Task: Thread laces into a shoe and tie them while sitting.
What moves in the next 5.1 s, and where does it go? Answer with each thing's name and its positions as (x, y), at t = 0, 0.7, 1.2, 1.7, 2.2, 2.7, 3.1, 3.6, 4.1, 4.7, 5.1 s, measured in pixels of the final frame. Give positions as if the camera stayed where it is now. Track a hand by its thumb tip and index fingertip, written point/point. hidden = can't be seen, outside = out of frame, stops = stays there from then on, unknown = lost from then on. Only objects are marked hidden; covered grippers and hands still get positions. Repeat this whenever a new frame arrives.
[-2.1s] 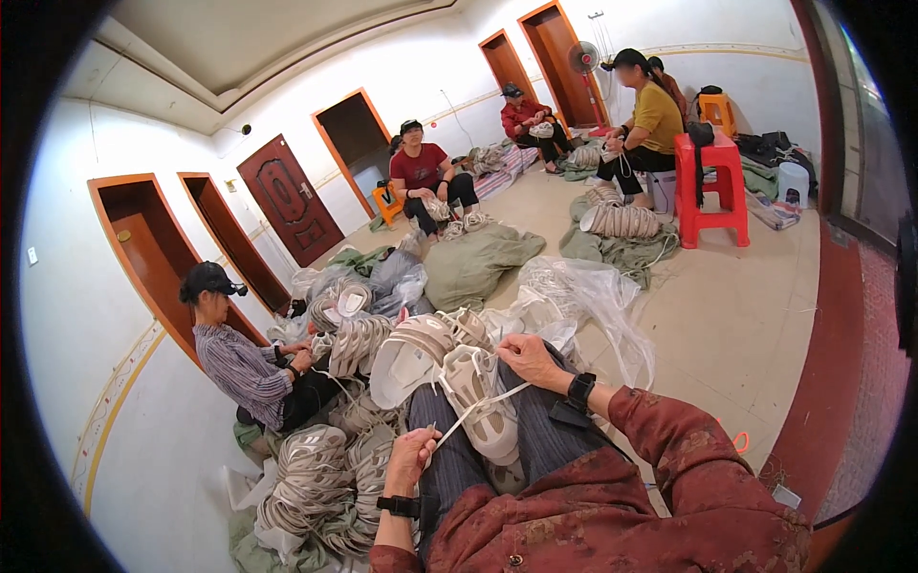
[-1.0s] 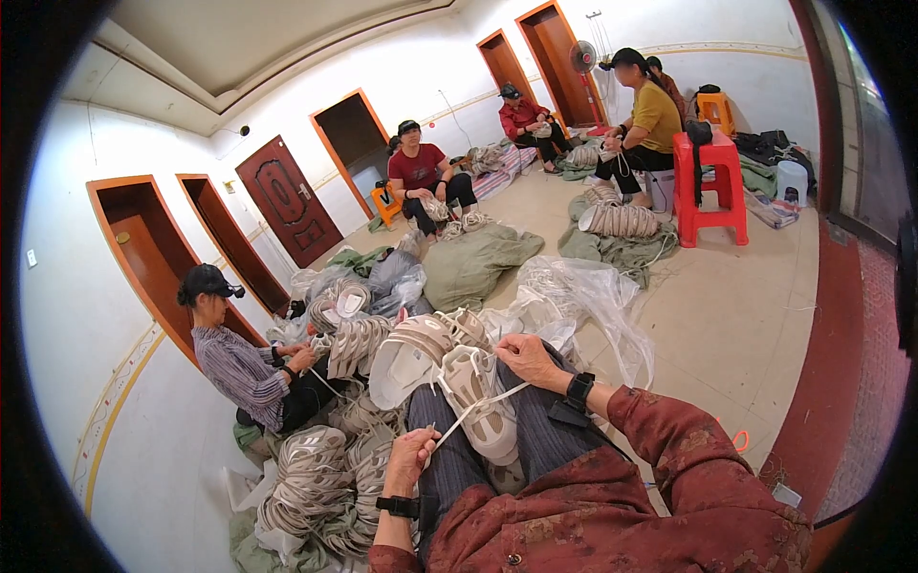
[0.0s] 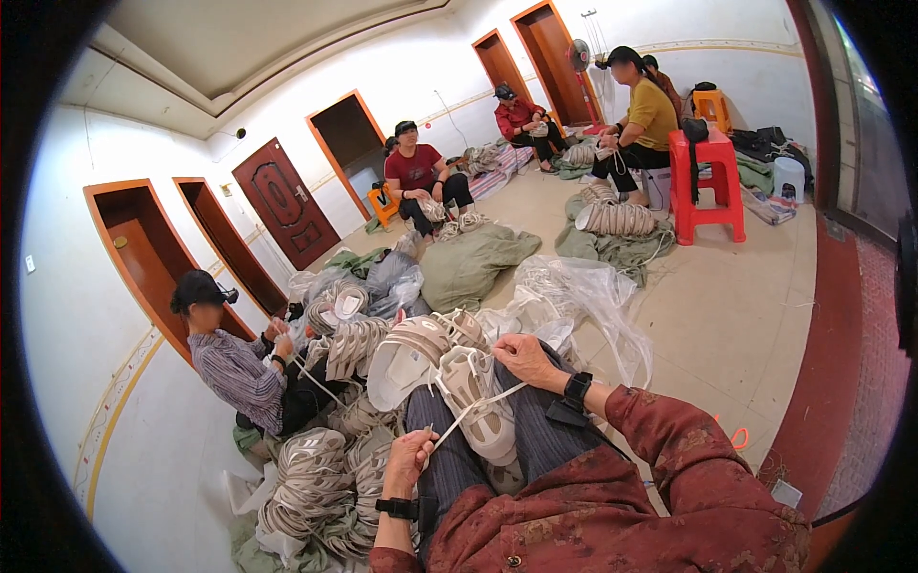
white shoelace: (473, 408) (473, 408) (472, 409) (477, 406) (481, 405) (483, 404) (481, 407) (491, 402) (472, 407) (451, 406) (437, 415)
left hand: (427, 429)/(434, 435) (427, 429)/(434, 436) (426, 430)/(434, 437) (428, 429)/(435, 436) (429, 429)/(437, 437) (429, 430)/(437, 439) (428, 435)/(434, 444) (423, 432)/(429, 441) (388, 480)/(391, 480) outside outside/(415, 542)
right hand: (496, 349)/(500, 352) (497, 349)/(500, 352) (497, 350)/(500, 352) (541, 376)/(542, 379) (589, 420)/(592, 423) (595, 426)/(598, 428) (590, 419)/(592, 421) (576, 413)/(579, 416) (491, 411)/(490, 410) (501, 372)/(496, 374) (502, 378)/(498, 378)

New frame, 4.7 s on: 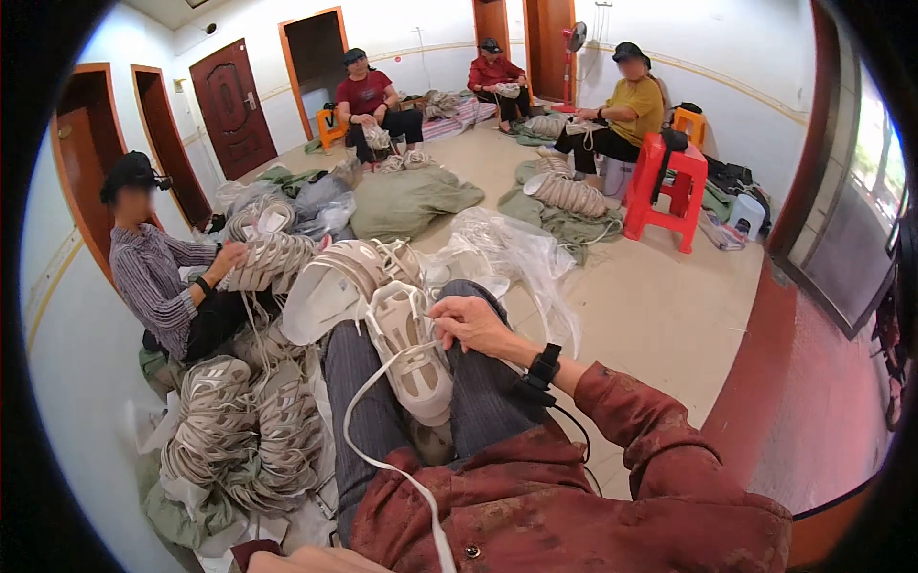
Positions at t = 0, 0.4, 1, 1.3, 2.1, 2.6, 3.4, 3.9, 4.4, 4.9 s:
white shoelace: (402, 354) (384, 365) (369, 378) (398, 367) (409, 349) stops

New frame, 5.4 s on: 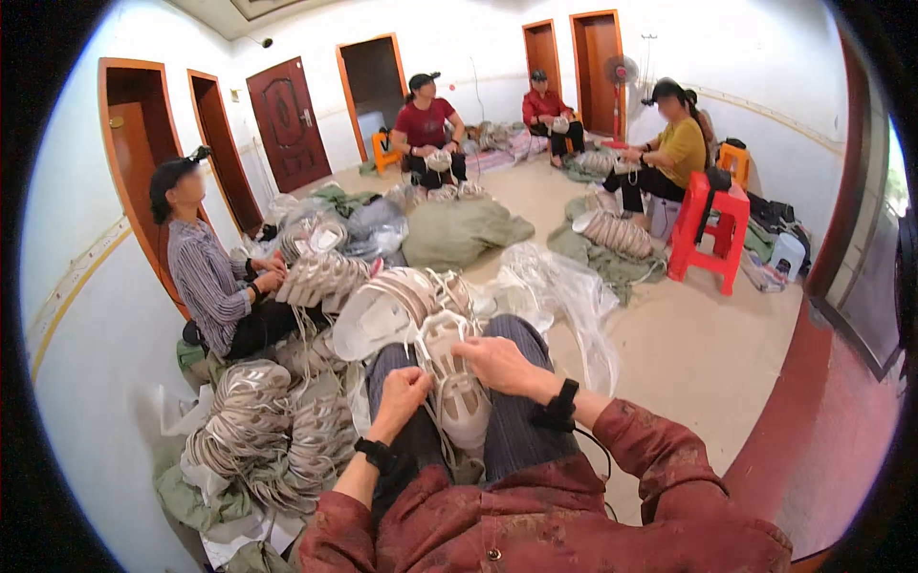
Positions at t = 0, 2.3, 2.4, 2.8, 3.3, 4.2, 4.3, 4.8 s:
right hand: (473, 360)/(457, 351) (466, 352)/(470, 350) (466, 351)/(470, 350) (469, 354)/(468, 343) (439, 352)/(446, 355) (444, 369)/(441, 366) stops

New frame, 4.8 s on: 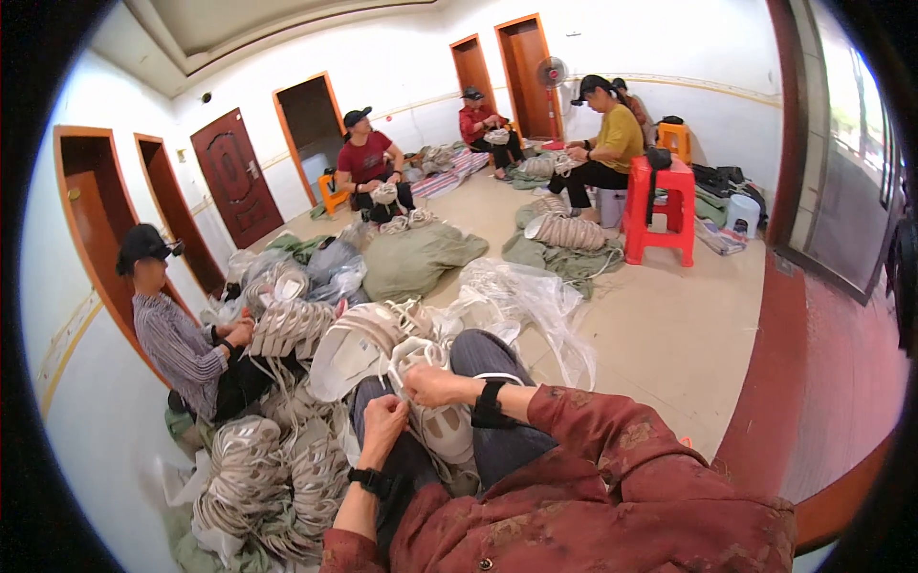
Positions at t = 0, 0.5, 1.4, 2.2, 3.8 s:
white shoelace: (430, 411) (432, 413) (438, 372) (393, 394) (387, 398)
left hand: (402, 403)/(404, 413) (399, 397)/(406, 405) (398, 369)/(415, 378) (246, 415)/(253, 410) (203, 436)/(209, 426)
right hand: (419, 396)/(417, 395) (439, 391)/(431, 380) (473, 326)/(476, 322) (445, 404)/(444, 394) (441, 381)/(446, 377)

